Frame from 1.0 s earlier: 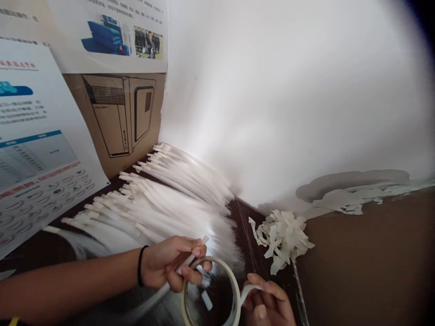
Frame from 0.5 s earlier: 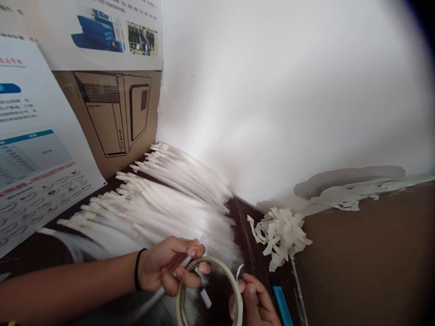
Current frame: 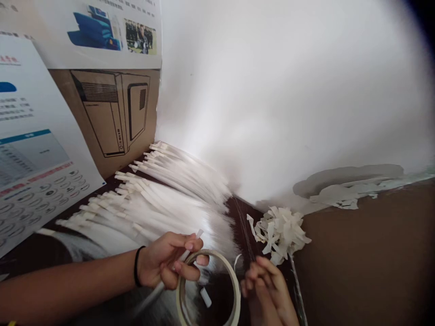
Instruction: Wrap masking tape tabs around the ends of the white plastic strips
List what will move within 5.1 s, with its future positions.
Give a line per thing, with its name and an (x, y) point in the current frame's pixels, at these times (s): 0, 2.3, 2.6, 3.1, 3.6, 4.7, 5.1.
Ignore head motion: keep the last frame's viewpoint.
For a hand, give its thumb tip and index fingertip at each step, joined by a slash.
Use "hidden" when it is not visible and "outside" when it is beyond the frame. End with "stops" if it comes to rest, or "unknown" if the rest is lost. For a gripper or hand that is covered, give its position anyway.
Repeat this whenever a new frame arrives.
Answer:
masking tape roll: (208, 290) (188, 295) (198, 311) (221, 256) (216, 249) (203, 234) (209, 242)
bundle of thin white plastic strips: (164, 283) hidden hidden (163, 256) (179, 277) (179, 284) (184, 287)
long masking tape scrap: hidden (222, 297) (213, 270) (257, 253) (254, 245) (308, 223) hidden
left hand: (198, 236)/(188, 247) (234, 251)/(225, 253) (223, 266)/(224, 251) (230, 221)/(211, 243) (220, 272)/(210, 287) (210, 268)/(207, 277) (218, 274)/(213, 284)

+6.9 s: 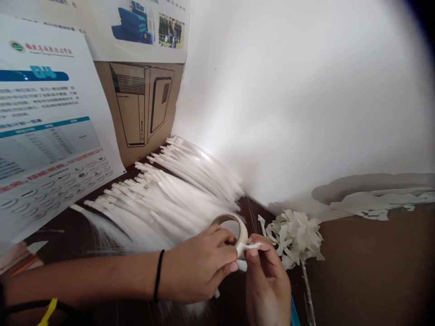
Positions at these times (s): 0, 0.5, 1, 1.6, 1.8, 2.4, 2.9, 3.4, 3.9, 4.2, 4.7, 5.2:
masking tape roll: (228, 235) (221, 298) (221, 298) (221, 298) (221, 298) (221, 298) (221, 298) (221, 298) (221, 298) (221, 298) (221, 298) hidden
bundle of thin white plastic strips: (200, 273) (189, 262) (196, 273) (198, 275) (198, 276) (199, 276) (199, 280) (202, 274) (198, 278) (196, 283) (197, 278) (198, 285)
short masking tape tab: (253, 246) (245, 251) (235, 257) (234, 258) (235, 258) (237, 263) (238, 275) (240, 264) (240, 271) (240, 271) (241, 267) (240, 275)
left hand: (235, 263)/(231, 270) (227, 253)/(219, 266) (226, 265)/(214, 278) (226, 264)/(214, 275) (227, 268)/(214, 278) (227, 269)/(215, 292) (225, 278)/(211, 296) (233, 264)/(218, 280) (253, 270)/(221, 289) (255, 277)/(224, 293) (248, 275)/(222, 289) (250, 276)/(224, 295)

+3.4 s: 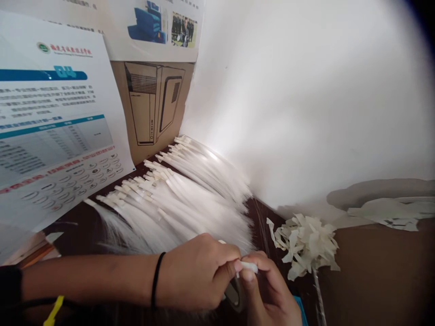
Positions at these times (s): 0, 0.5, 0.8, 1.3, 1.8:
bundle of thin white plastic strips: (209, 273) (205, 277) (204, 281) (205, 277) (205, 283)
short masking tape tab: (249, 266) (249, 273) (249, 273) (250, 269) (249, 277)
left hand: (242, 266)/(226, 280) (264, 273)/(229, 290) (266, 280)/(231, 294) (258, 277)/(230, 290) (260, 279)/(231, 296)
right hand: (244, 268)/(241, 268) (241, 273)/(244, 262) (243, 271)/(240, 278) (243, 272)/(241, 269) (244, 272)/(243, 276)

